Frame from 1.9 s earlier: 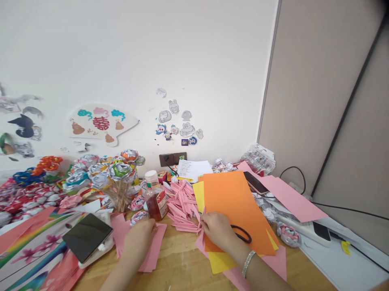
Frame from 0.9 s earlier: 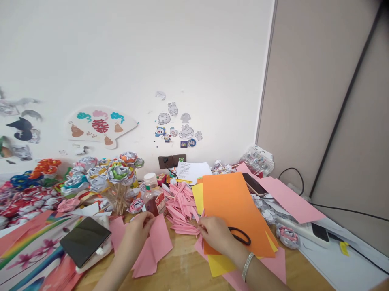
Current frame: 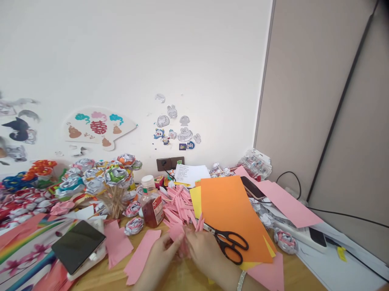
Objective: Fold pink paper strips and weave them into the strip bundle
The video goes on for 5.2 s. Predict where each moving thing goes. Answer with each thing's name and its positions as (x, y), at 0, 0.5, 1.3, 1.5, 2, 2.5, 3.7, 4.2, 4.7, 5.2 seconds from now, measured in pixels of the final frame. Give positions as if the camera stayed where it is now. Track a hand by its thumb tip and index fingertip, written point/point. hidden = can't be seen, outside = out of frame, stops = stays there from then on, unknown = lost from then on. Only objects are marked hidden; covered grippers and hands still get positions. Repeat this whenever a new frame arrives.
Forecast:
pink paper strip: (178, 237) (181, 238) (186, 258) (185, 259) (186, 259) (184, 263) (181, 251) (177, 247) (174, 245) (180, 230)
left hand: (185, 234)/(182, 247) (181, 232)/(180, 236) (186, 240)/(188, 246) (187, 240)/(188, 248) (187, 241)/(191, 243) (186, 240)/(186, 250) (178, 233)/(178, 240) (175, 231)/(173, 235) (172, 226)/(175, 230) (178, 231)/(186, 223)
right hand: (189, 241)/(182, 227) (187, 234)/(179, 235) (187, 232)/(187, 235) (186, 231)/(186, 236) (187, 233)/(187, 235) (186, 233)/(191, 239) (180, 253)/(192, 258) (177, 258)/(191, 265) (176, 265)/(179, 277) (184, 244)/(188, 263)

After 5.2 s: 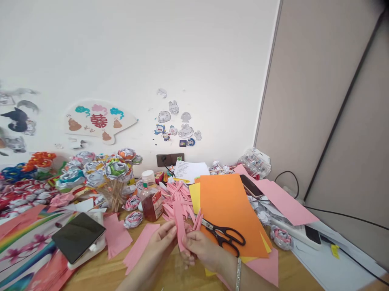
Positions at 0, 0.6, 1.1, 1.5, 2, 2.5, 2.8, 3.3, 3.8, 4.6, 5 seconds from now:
pink paper strip: (179, 224) (174, 220) (180, 222) (182, 222) (182, 221) (181, 221) (184, 220) (179, 220) (178, 221) (183, 217) (181, 218)
left hand: (177, 225)/(184, 218) (176, 223)/(178, 218) (178, 224)/(183, 219) (178, 224)/(183, 220) (189, 236)/(189, 238) (189, 239)/(188, 235) (190, 244)/(192, 229) (190, 238)/(188, 231) (187, 230)/(184, 241) (185, 233)/(183, 231) (184, 233)/(182, 240)
right hand: (183, 238)/(186, 256) (181, 244)/(177, 240) (185, 237)/(184, 237) (186, 232)/(185, 233) (188, 233)/(186, 233) (187, 232)/(185, 229) (189, 231)/(186, 224) (187, 235)/(183, 229) stops

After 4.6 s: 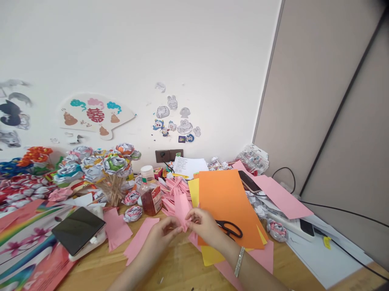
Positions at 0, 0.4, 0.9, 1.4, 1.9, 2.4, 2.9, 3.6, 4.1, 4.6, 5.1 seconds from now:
pink paper strip: (182, 211) (180, 212) (185, 216) (183, 216) (181, 217) (178, 218) (177, 220) (177, 220) (178, 217) (177, 217) (182, 229)
left hand: (184, 226)/(182, 224) (183, 227)/(181, 233) (184, 228)/(181, 234) (185, 229)/(181, 235) (185, 226)/(181, 224) (183, 226)/(181, 222) (183, 226)/(180, 221) (182, 226)/(180, 220) (183, 227)/(181, 222) (182, 226)/(180, 220) (177, 224)/(180, 218)
right hand: (188, 224)/(185, 221) (186, 226)/(184, 223) (190, 237)/(188, 237) (185, 231)/(185, 230) (184, 231)/(182, 227) (183, 233)/(181, 224) (179, 237)/(180, 224) (180, 236)/(180, 223) (182, 229)/(181, 216) (180, 235)/(181, 214) (193, 234)/(183, 217)

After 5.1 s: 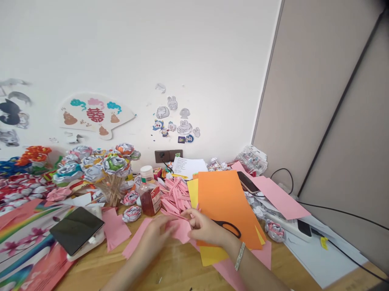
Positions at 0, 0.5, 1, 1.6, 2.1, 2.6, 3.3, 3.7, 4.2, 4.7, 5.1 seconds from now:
pink paper strip: (181, 230) (176, 214) (180, 215) (181, 218) (182, 214) (182, 215) (180, 217) (179, 222) (177, 217) (177, 221) (177, 222)
left hand: (176, 224)/(179, 219) (175, 219)/(174, 219) (179, 220)/(178, 219) (185, 228)/(183, 219) (179, 233)/(183, 233) (183, 227)/(182, 230) (184, 225)/(180, 222) (183, 230)/(183, 223) (179, 224)/(177, 218) (181, 225)/(182, 217) (181, 226)/(181, 222)
right hand: (192, 234)/(182, 217) (188, 224)/(181, 220) (185, 225)/(183, 226) (185, 226)/(184, 226) (186, 224)/(185, 222) (183, 227)/(184, 228) (182, 225)/(184, 226) (183, 228)/(182, 220) (176, 232)/(178, 213) (178, 236)/(178, 213) (182, 226)/(180, 212)

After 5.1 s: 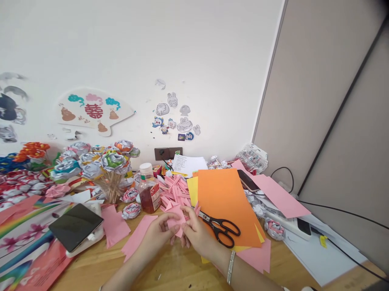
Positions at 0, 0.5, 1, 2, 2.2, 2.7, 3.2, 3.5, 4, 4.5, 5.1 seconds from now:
pink paper strip: (176, 220) (177, 216) (177, 224) (179, 221) (176, 225) (183, 230) (185, 232) (184, 233) (184, 230) (184, 236) (181, 245)
left hand: (181, 224)/(180, 219) (178, 220)/(177, 210) (171, 213)/(172, 217) (171, 215)/(172, 216) (172, 214)/(172, 222) (182, 223)/(182, 226) (184, 226)/(185, 230) (184, 226)/(183, 231) (181, 225)/(183, 226) (183, 230)/(181, 241) (186, 231)/(180, 241)
right hand: (181, 223)/(179, 210) (180, 226)/(182, 207) (187, 225)/(191, 229) (189, 215)/(186, 215) (188, 218)/(184, 218) (183, 226)/(181, 227) (185, 227)/(186, 234) (186, 227)/(187, 233) (190, 220)/(185, 223) (190, 225)/(185, 226) (185, 227)/(182, 222)

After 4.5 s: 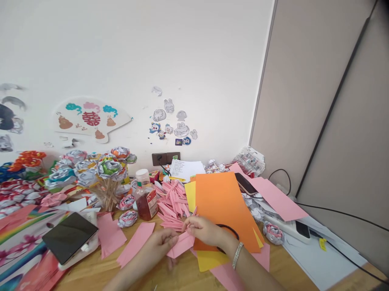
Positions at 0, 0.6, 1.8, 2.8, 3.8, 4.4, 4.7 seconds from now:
pink paper strip: (181, 244) (178, 253) (177, 226) (178, 233) (179, 239) (180, 240) (178, 236)
left hand: (180, 237)/(178, 249) (183, 239)/(177, 250) (169, 225)/(171, 224) (175, 227)/(171, 238) (179, 231)/(176, 240) (179, 230)/(173, 241) (176, 228)/(171, 237)
right hand: (187, 232)/(182, 233) (182, 234)/(179, 230) (187, 221)/(184, 219) (184, 228)/(183, 230) (178, 235)/(181, 242) (179, 238)/(185, 243) (184, 232)/(184, 234)

